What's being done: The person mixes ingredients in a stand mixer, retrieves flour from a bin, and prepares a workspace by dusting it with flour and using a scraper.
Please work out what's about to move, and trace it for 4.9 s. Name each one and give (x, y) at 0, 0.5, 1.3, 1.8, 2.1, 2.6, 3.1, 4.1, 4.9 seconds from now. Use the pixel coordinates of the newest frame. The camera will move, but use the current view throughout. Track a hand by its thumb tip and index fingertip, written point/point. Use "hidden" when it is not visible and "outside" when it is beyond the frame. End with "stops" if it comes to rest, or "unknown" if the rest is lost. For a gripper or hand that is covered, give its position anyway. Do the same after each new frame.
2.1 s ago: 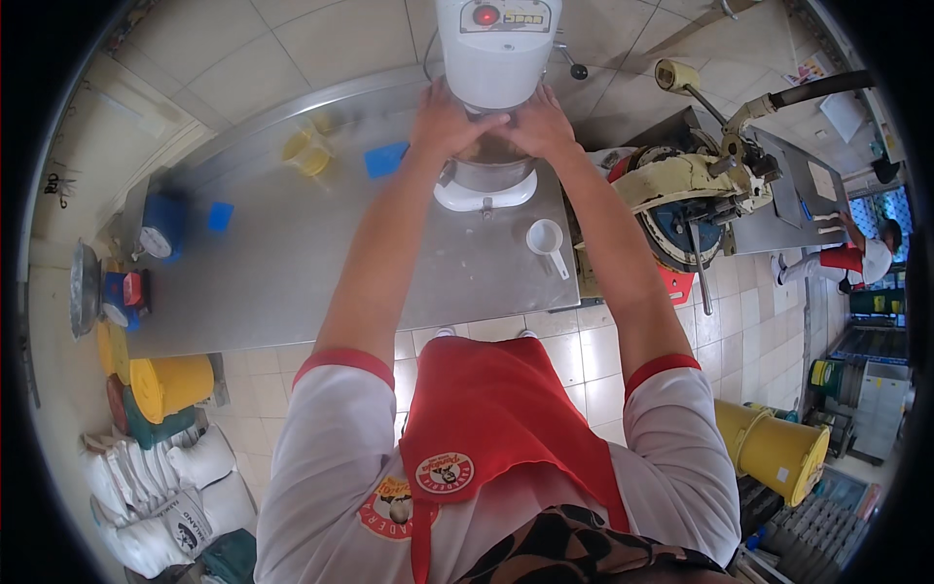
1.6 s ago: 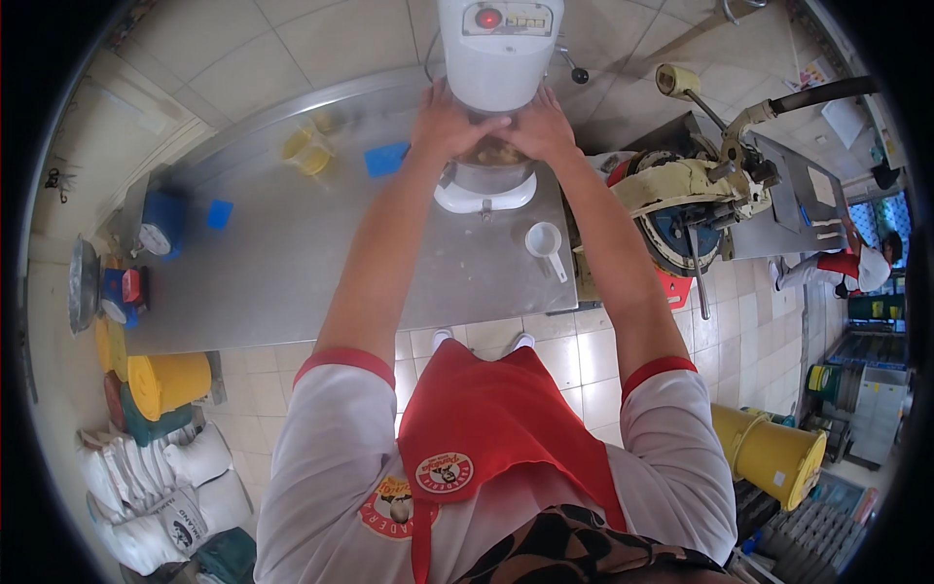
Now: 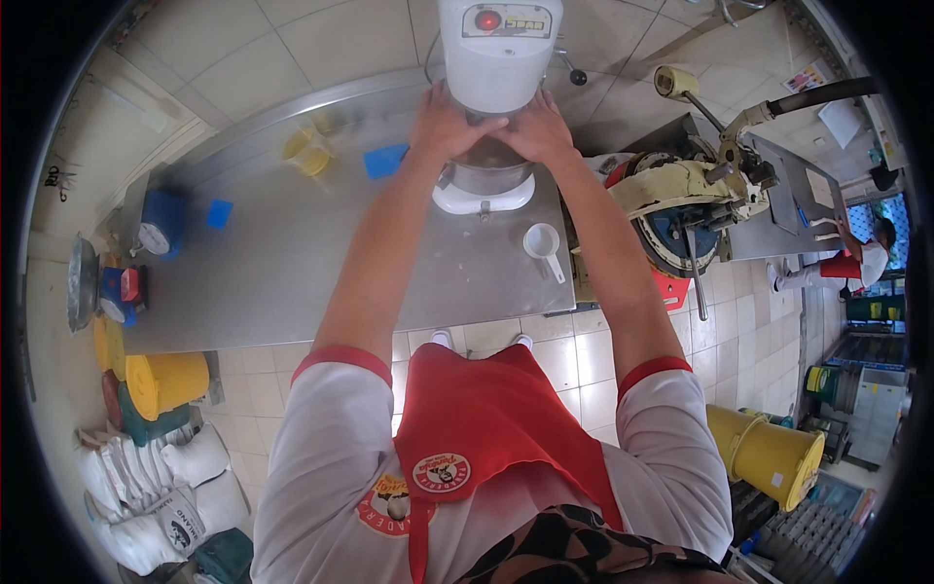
left hand: (502, 124)/(466, 80) (505, 124)/(470, 79) (405, 76)/(436, 66) (431, 95)/(437, 94) (413, 114)/(410, 114) (424, 88)/(443, 82) (435, 87)/(453, 70) (461, 104)/(460, 79) (483, 125)/(464, 84)

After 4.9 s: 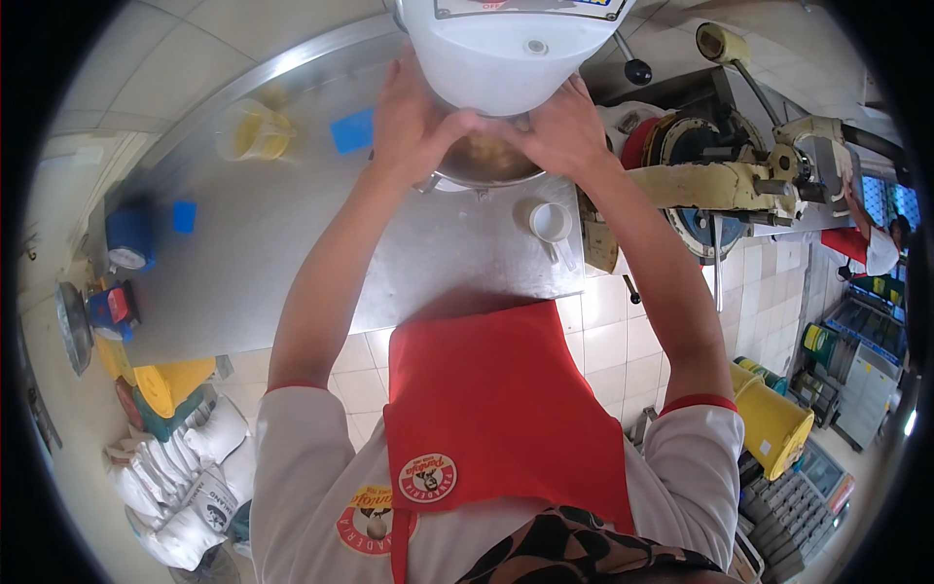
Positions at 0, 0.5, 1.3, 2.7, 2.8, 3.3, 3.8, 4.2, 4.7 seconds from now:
white plastic measuring cup: (550, 223) (550, 223) (549, 219) (371, 83) stops
clear pitcher of yellow oil: (255, 133) (255, 133) (255, 133) (240, 153) (256, 137) (228, 203) (263, 398) (326, 434) (334, 393)
left hand: (479, 124)/(447, 51) (489, 121)/(450, 48) (565, 252)/(563, 259) (265, 117)/(272, 112) (275, 110)/(282, 106) (249, 198)/(254, 188) (284, 398)/(284, 385) (358, 418)/(365, 409) (359, 362)/(370, 358)
right hand: (483, 127)/(499, 70) (489, 121)/(508, 64) (475, 120)/(506, 50) (503, 114)/(517, 80) (507, 118)/(523, 81) (510, 101)/(525, 73) (498, 85)/(519, 43) (554, 28)/(551, 11) (504, 48)/(538, 3)

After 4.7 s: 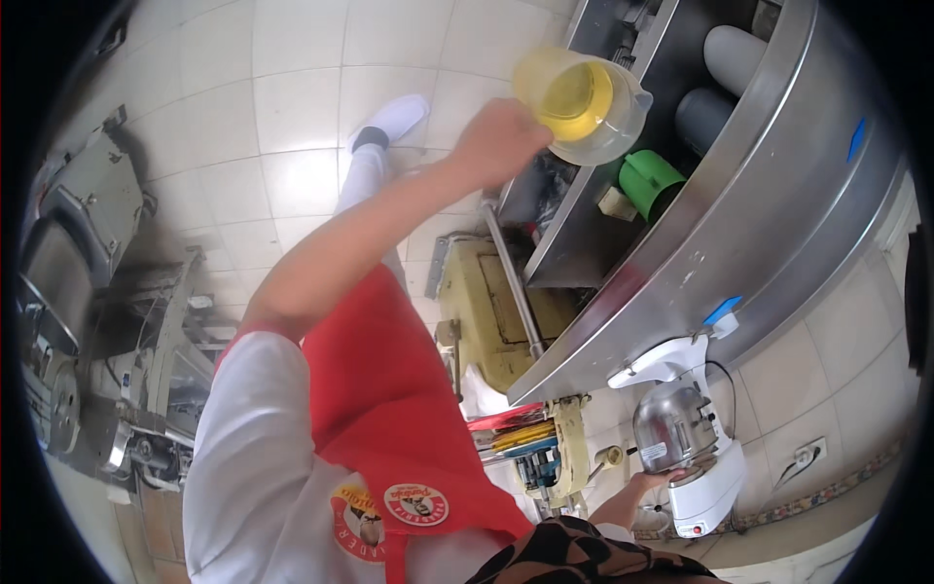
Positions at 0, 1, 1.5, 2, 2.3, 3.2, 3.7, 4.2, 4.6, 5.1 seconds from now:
clear pitcher of yellow oil: (581, 105) (796, 19) hidden hidden hidden hidden hidden hidden hidden hidden
left hand: (547, 133)/(526, 137) (641, 10)/(627, 23) outside outside outside (364, 63)/(339, 46) (717, 451)/(723, 430) (710, 447)/(717, 419) (699, 467)/(710, 444) (698, 466)/(712, 444)

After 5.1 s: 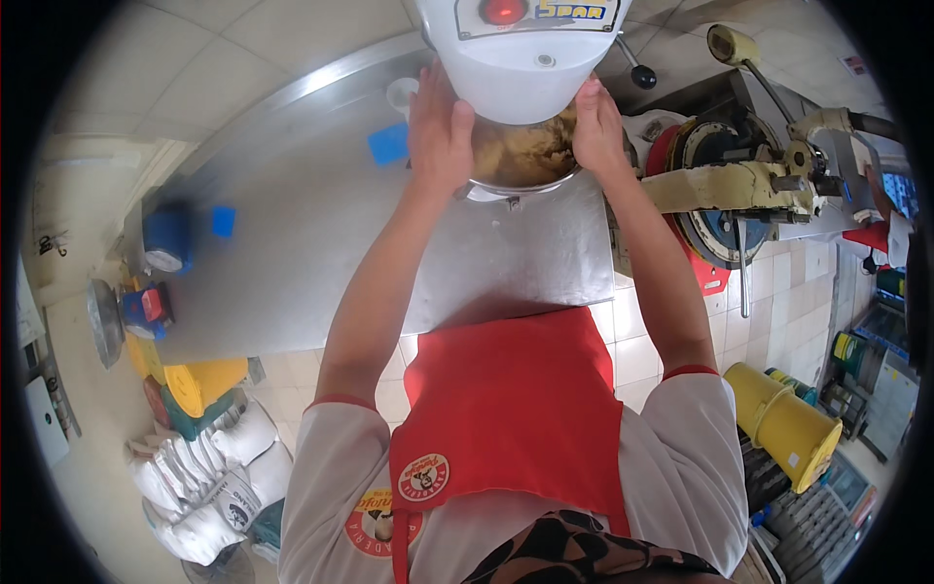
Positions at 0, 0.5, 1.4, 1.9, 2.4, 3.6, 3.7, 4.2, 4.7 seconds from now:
left hand: (467, 104)/(449, 60) (466, 102)/(453, 58) (468, 98)/(463, 65) (463, 101)/(443, 67) (469, 41)/outside outside outside outside outside
right hand: (591, 81)/(571, 59) (590, 80)/(571, 57) (587, 81)/(569, 58) (585, 80)/(570, 58) (585, 78)/(572, 57) (571, 119)/(572, 79) (565, 137)/(563, 96) (555, 93)/(537, 73) (556, 88)/(557, 65)

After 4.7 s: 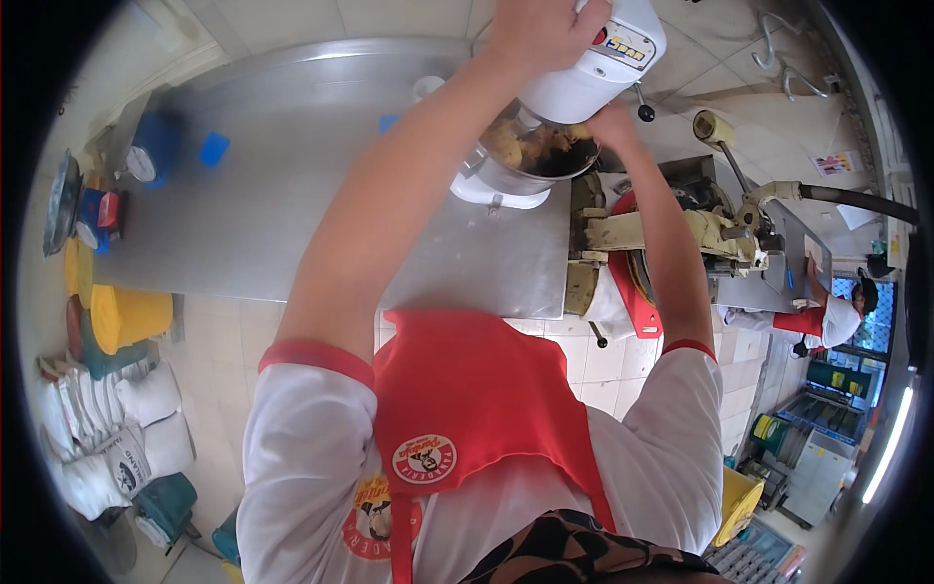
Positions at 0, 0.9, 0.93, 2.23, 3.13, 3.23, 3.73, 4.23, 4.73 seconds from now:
left hand: outside outside outside outside (613, 40)/outside (611, 40)/outside (614, 52)/outside stops
right hand: (571, 119)/(576, 104) (520, 180)/(517, 162) (523, 182)/(533, 173) (529, 78)/(527, 73) (544, 140)/(560, 103) stops

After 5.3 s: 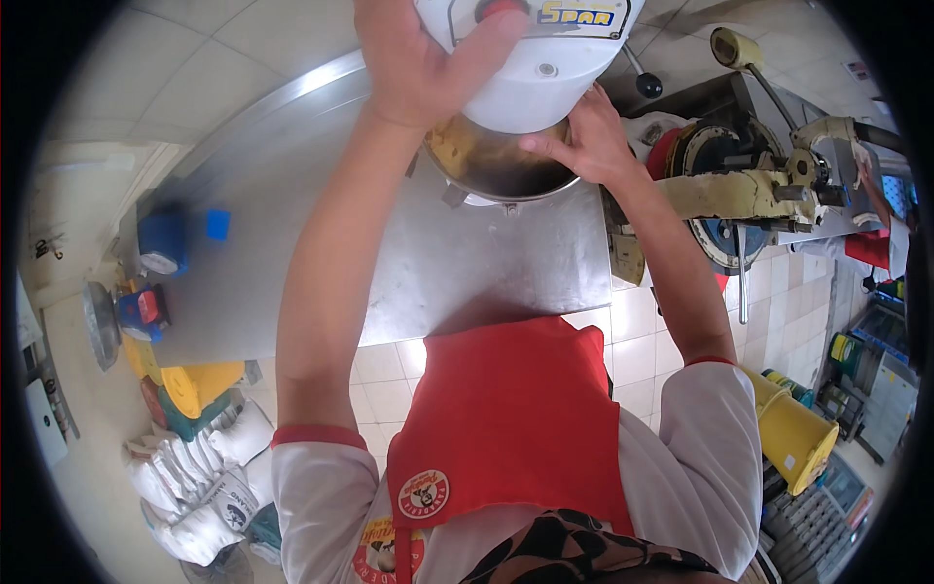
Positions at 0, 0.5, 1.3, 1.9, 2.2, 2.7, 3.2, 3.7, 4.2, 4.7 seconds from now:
yellow bin lid: hidden hidden hidden hidden hidden (136, 345) (136, 345) (136, 345) (136, 351) (136, 371)
left hand: (530, 27)/outside (520, 7)/outside (350, 403)/(352, 399) (330, 471)/(330, 465) (332, 484)/(339, 482) (331, 490)/(337, 489) (207, 481)/(208, 478) (176, 435)/(178, 433) (148, 397)/(151, 395) (133, 393)/(134, 387)
right hand: (521, 151)/(540, 78) (528, 139)/(556, 60) (496, 198)/(509, 142) (338, 225)/(357, 211) (197, 347)/(209, 347) (178, 427)/(186, 432) (170, 409)/(166, 404) (144, 376)/(147, 373) (136, 362)/(140, 361) (137, 383)/(136, 380)

